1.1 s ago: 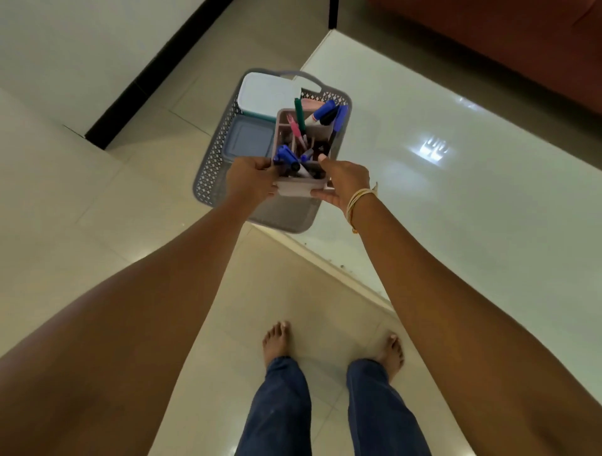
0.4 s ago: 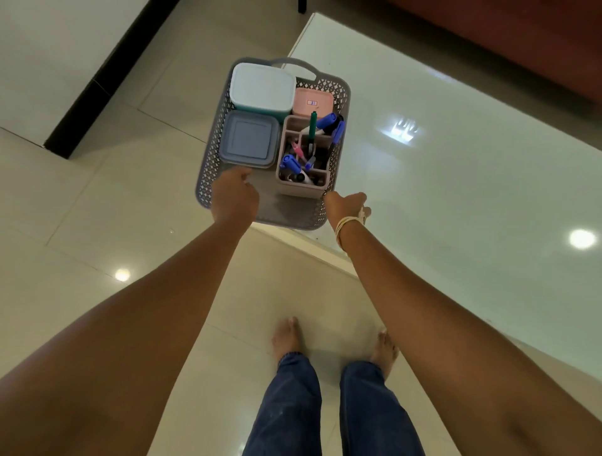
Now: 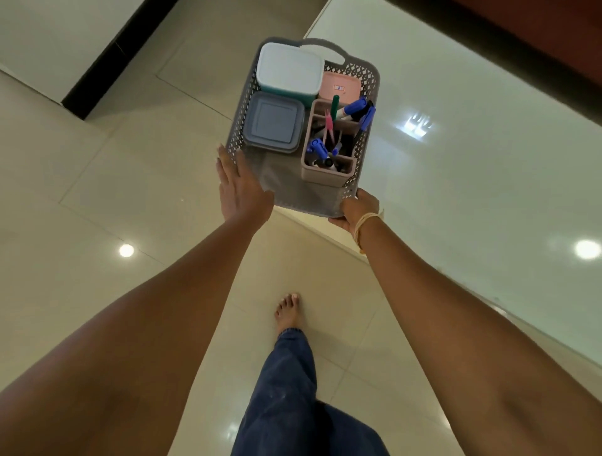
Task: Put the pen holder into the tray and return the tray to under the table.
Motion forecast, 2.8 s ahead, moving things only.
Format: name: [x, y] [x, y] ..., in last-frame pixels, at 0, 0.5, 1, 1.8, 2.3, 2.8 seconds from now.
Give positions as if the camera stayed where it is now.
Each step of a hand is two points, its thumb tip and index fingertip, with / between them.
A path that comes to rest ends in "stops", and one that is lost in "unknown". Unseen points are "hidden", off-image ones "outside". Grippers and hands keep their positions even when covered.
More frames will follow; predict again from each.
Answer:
gray perforated plastic tray: [304, 130] [353, 263] [310, 355] [314, 278] [331, 222] [338, 208]
left hand: [265, 196]/[240, 153] [276, 302]/[279, 286] [237, 381]/[248, 360] [265, 294]/[275, 281] [290, 230]/[293, 217] [299, 209]/[302, 202]
right hand: [339, 209]/[344, 194] [383, 352]/[387, 324] [341, 434]/[352, 402] [337, 332]/[341, 311] [352, 263]/[358, 251] [358, 243]/[360, 240]

